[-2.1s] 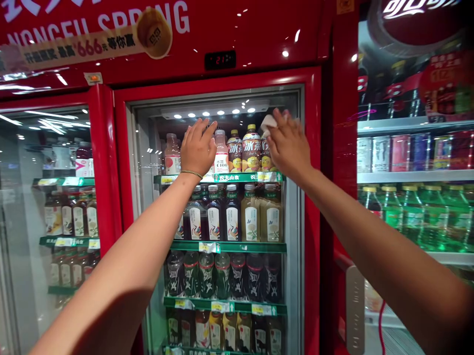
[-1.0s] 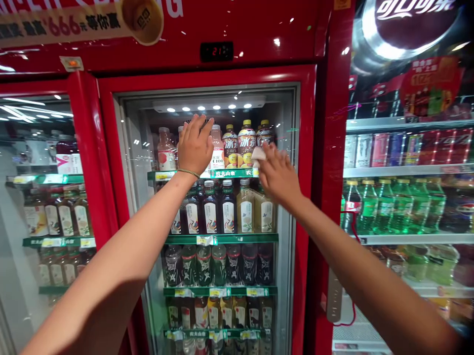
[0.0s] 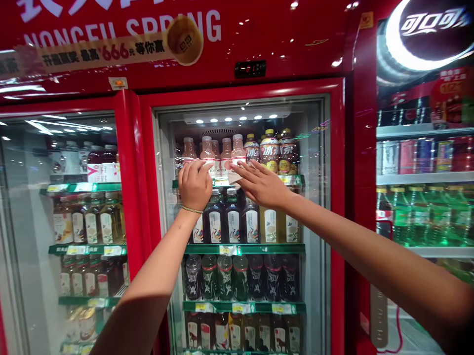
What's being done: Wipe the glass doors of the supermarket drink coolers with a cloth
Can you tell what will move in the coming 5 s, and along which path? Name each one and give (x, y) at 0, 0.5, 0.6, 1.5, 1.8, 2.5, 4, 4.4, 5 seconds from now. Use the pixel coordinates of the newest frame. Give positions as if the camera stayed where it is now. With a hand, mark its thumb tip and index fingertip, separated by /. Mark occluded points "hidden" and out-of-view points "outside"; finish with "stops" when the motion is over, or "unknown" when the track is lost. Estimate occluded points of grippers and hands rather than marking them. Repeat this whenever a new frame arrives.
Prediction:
white cloth: (234, 177) (235, 146) (245, 132) (210, 130) (183, 140) (166, 157) (169, 197) (177, 180) (314, 185)
left hand: (206, 173)/(213, 165) (194, 170)/(197, 156) (195, 174)/(197, 159) (168, 186)/(179, 173) (158, 184)/(171, 178) (145, 183)/(147, 170) (148, 205)/(145, 186) (146, 206)/(145, 186) (160, 212)/(165, 195)
right hand: (244, 186)/(233, 179) (239, 164)/(228, 152) (243, 150)/(236, 137) (210, 140)/(208, 140) (184, 148)/(182, 146) (169, 166)/(169, 163) (177, 206)/(166, 195) (187, 194)/(177, 180) (301, 194)/(302, 176)

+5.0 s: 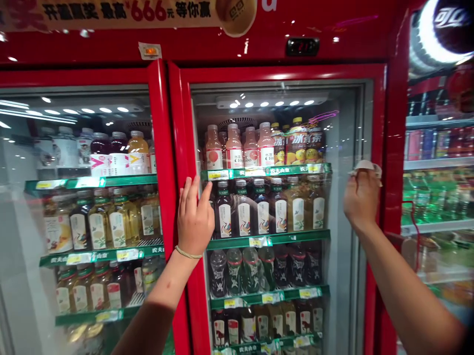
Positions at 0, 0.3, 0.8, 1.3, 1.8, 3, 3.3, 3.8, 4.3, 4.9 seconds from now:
white cloth: (366, 168) (323, 184) (358, 193) (361, 189) (368, 189) (364, 173) (354, 185) (360, 173) (345, 185) (352, 175)
left hand: (207, 203)/(216, 183) (272, 214)/(282, 198) (343, 220)/(358, 205) (357, 214)/(373, 201) (325, 213)/(328, 198) (306, 211)/(303, 190) (307, 211)/(306, 190) (306, 211)/(305, 190) (305, 197)/(304, 177) (303, 197)/(303, 178)
right hand: (351, 178)/(349, 160) (321, 203)/(312, 184) (358, 209)/(359, 189) (364, 202)/(356, 192) (363, 204)/(363, 192) (352, 191)/(350, 174) (347, 198)/(341, 186) (354, 192)/(353, 176) (350, 197)/(345, 183) (354, 193)/(350, 179)

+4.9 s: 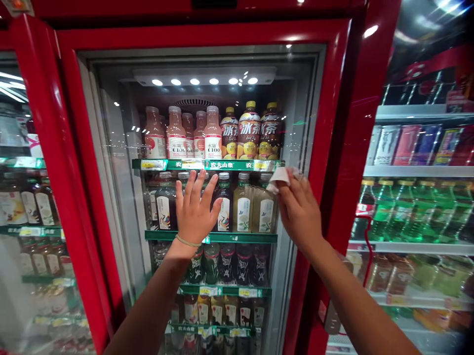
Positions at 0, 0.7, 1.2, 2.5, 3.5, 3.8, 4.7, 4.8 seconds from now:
white cloth: (280, 177) (284, 174) (252, 184) (281, 184) (273, 191) (269, 188) (267, 194) (280, 184)
right hand: (281, 200)/(274, 183) (284, 197)/(277, 179) (262, 201)/(251, 187) (272, 201)/(267, 183) (275, 206)/(268, 191) (270, 205)/(264, 190) (264, 209)/(257, 197) (270, 202)/(266, 187)

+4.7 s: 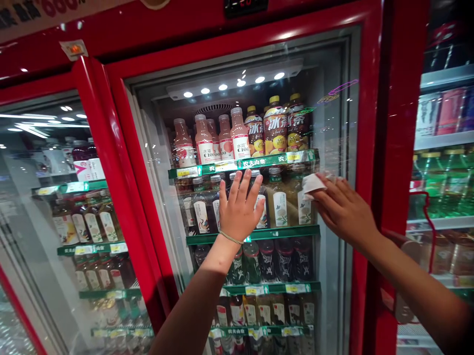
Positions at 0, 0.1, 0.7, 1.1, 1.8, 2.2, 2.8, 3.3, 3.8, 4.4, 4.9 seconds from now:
white cloth: (313, 184) (327, 172) (306, 177) (296, 175) (304, 160) (305, 161) (283, 183) (294, 171) (282, 165) (275, 187) (292, 177)
left hand: (262, 198)/(261, 177) (262, 198)/(261, 177) (262, 199)/(262, 177) (262, 199)/(262, 177) (261, 200)/(262, 177) (262, 199)/(262, 178) (249, 196)/(246, 178) (209, 198)/(202, 178) (210, 200)/(205, 180) stops
right hand: (310, 199)/(303, 188) (317, 192)/(312, 177) (304, 194)/(305, 185) (304, 189)/(292, 180) (300, 182)/(292, 166) (302, 180)/(293, 165) (290, 195)/(277, 186) (290, 189)/(279, 178) (282, 184)/(274, 175) (274, 199)/(267, 189) (283, 190)/(279, 178)

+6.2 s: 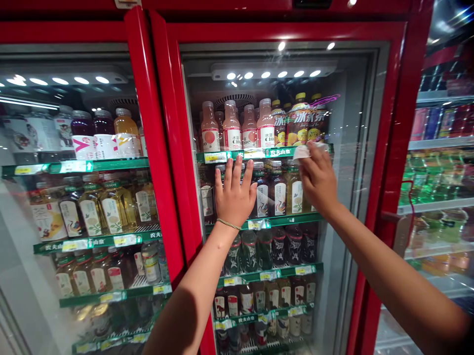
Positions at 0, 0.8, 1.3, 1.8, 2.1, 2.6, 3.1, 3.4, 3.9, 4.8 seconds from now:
white cloth: (303, 153) (285, 166) (284, 174) (289, 155) (292, 163) (288, 154) (271, 174) (261, 166) (260, 168) (256, 160)
right hand: (303, 172)/(294, 159) (292, 180)/(281, 169) (284, 185)/(271, 177) (288, 174)/(278, 162) (289, 177)/(279, 167) (291, 173)/(281, 159) (276, 185)/(267, 178) (270, 180)/(260, 170) (260, 182)/(249, 173) (257, 180)/(249, 169)

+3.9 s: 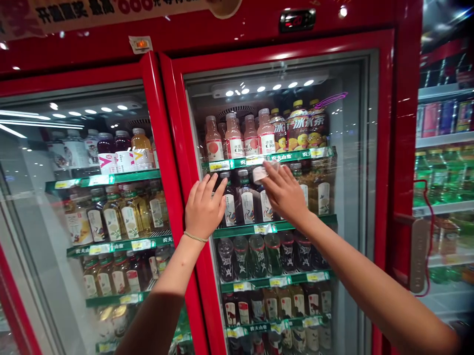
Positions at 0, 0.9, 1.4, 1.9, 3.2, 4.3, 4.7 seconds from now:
white cloth: (260, 174) (256, 167) (235, 184) (238, 178) (205, 185) (205, 208) (209, 214)
left hand: (222, 197)/(227, 179) (221, 198)/(226, 181) (217, 198)/(223, 184) (210, 197)/(218, 187) (189, 196)/(199, 184) (191, 214)/(199, 203) (192, 213)/(200, 203)
right hand: (261, 187)/(250, 179) (258, 185)/(249, 175) (247, 194)/(233, 185) (242, 190)/(228, 181) (216, 195)/(202, 184) (217, 216)/(204, 207) (223, 219)/(209, 211)

